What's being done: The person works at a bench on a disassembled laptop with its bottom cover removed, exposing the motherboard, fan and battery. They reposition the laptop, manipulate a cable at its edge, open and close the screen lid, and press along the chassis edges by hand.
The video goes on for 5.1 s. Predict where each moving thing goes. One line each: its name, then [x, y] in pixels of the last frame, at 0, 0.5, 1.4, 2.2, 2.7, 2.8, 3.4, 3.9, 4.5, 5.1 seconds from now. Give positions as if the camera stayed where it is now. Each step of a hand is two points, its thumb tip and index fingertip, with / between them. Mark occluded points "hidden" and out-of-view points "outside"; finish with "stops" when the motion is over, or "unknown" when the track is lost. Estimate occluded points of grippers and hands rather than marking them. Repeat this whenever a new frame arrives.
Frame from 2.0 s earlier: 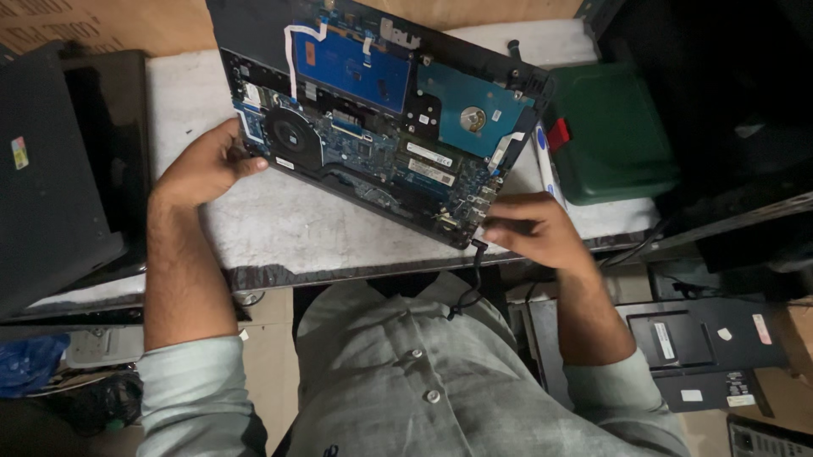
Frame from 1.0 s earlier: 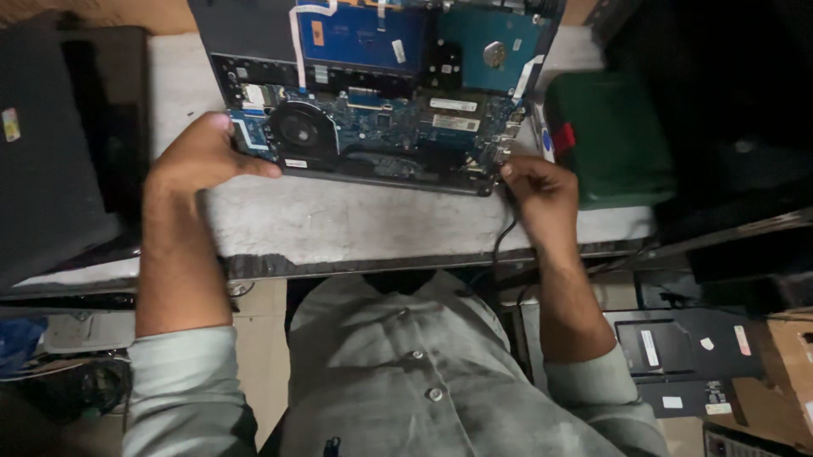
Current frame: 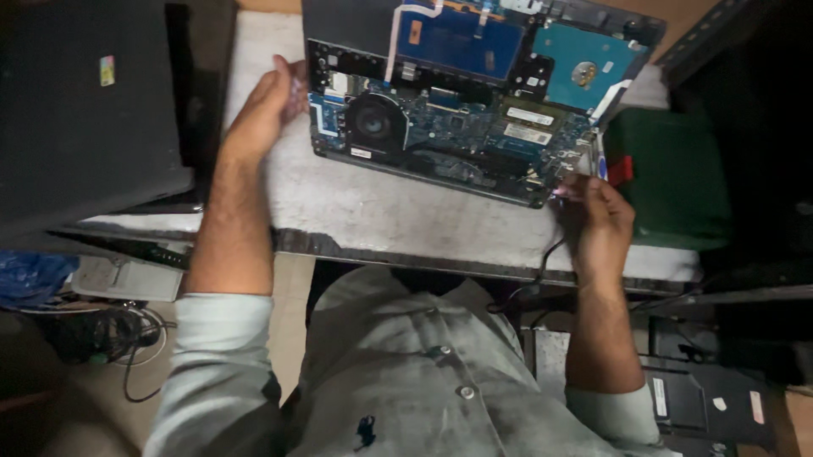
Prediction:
open laptop with exposed motherboard: [464, 94] [464, 94] [464, 94] [453, 89] [456, 94] [458, 94] [466, 97] [473, 79] stops
left hand: [279, 46]/[319, 70] [247, 29]/[315, 63] [307, 57]/[313, 71] [308, 40]/[312, 48] [312, 33]/[317, 44] [315, 33]/[318, 44] [320, 27]/[325, 36] [391, 158]/[389, 156] [426, 195]/[421, 195] [426, 197]/[416, 201]
right hand: [595, 180]/[572, 179] [609, 179]/[573, 176] [609, 185]/[566, 181] [609, 200]/[558, 187] [608, 215]/[555, 197] [610, 219]/[554, 198] [622, 213]/[559, 201] [629, 203]/[574, 187] [616, 185]/[568, 178] [615, 181]/[566, 177]

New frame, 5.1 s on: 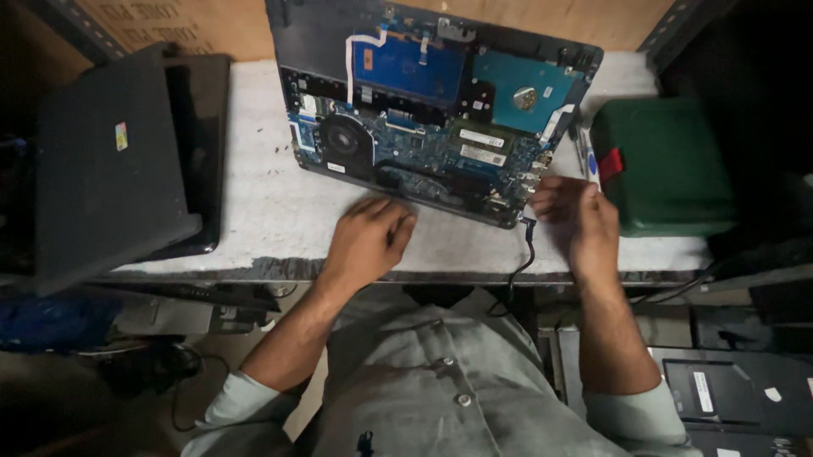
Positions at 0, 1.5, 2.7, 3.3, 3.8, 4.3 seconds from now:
right hand: [595, 183]/[550, 183] [568, 189]/[543, 188] [548, 194]/[535, 188] [548, 191]/[534, 189] [548, 189]/[536, 191] [551, 184]/[543, 183]

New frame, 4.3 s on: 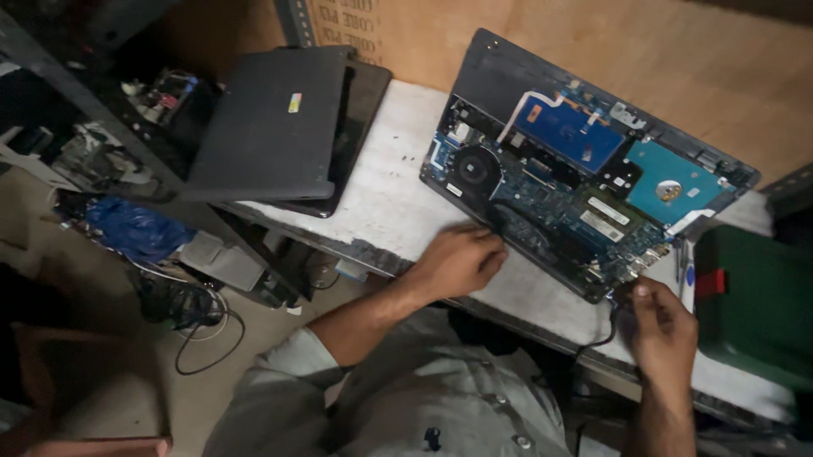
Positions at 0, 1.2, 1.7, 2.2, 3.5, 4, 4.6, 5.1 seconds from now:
left hand: [502, 257]/[494, 255] [516, 242]/[517, 235] [397, 275]/[400, 262] outside [442, 209]/[437, 191] [444, 210]/[445, 188] [446, 213]/[447, 191] [449, 218]/[456, 190]

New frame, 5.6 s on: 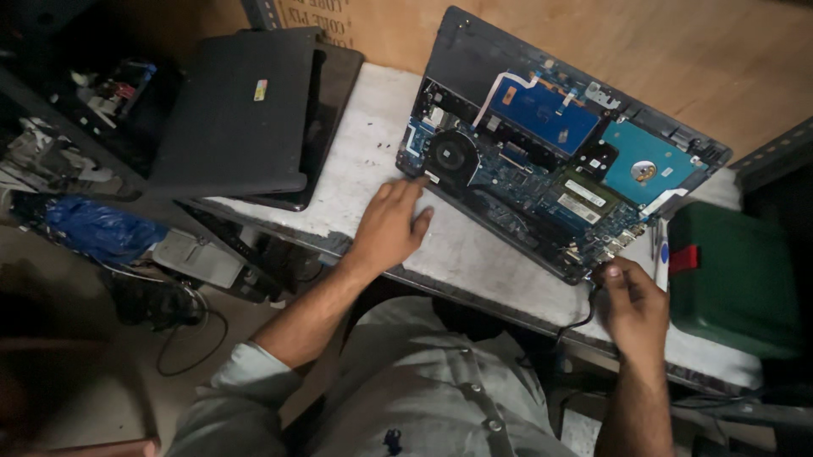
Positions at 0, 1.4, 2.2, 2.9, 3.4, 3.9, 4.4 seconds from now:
open laptop with exposed motherboard: [541, 150] [541, 150] [541, 150] [541, 150] [527, 160] [537, 163] [521, 163]
left hand: [428, 212]/[426, 178] [435, 218]/[435, 202] [437, 221]/[437, 204] [451, 201]/[456, 168] [402, 152]/[387, 128] [404, 155]/[405, 144] [405, 158]/[404, 145]
right hand: [612, 269]/[603, 267] [629, 273]/[607, 265] [682, 296]/[637, 272] [652, 277]/[617, 262] [662, 283]/[612, 271] [633, 287]/[610, 277] [630, 295]/[636, 282]

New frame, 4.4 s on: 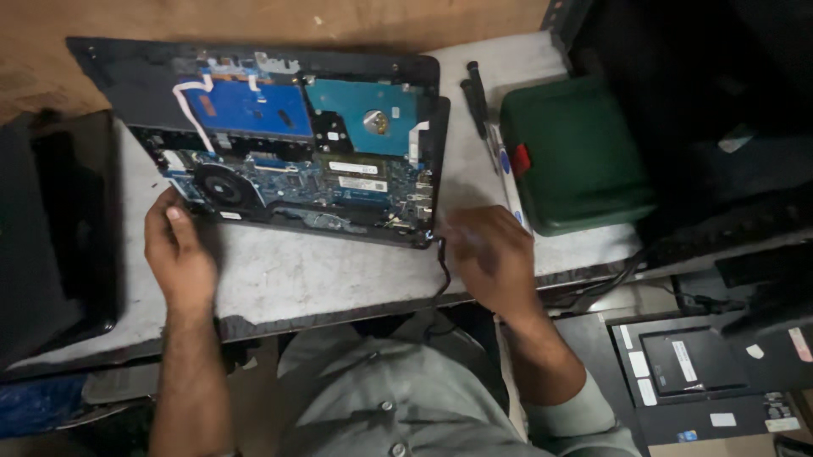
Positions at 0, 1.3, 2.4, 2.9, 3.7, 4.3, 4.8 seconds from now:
left hand: [174, 208]/[174, 191] [190, 234]/[170, 199] [216, 229]/[175, 200] stops
right hand: [458, 236]/[456, 220] [280, 340]/[267, 292] [296, 344]/[275, 302] [293, 342]/[276, 303] stops

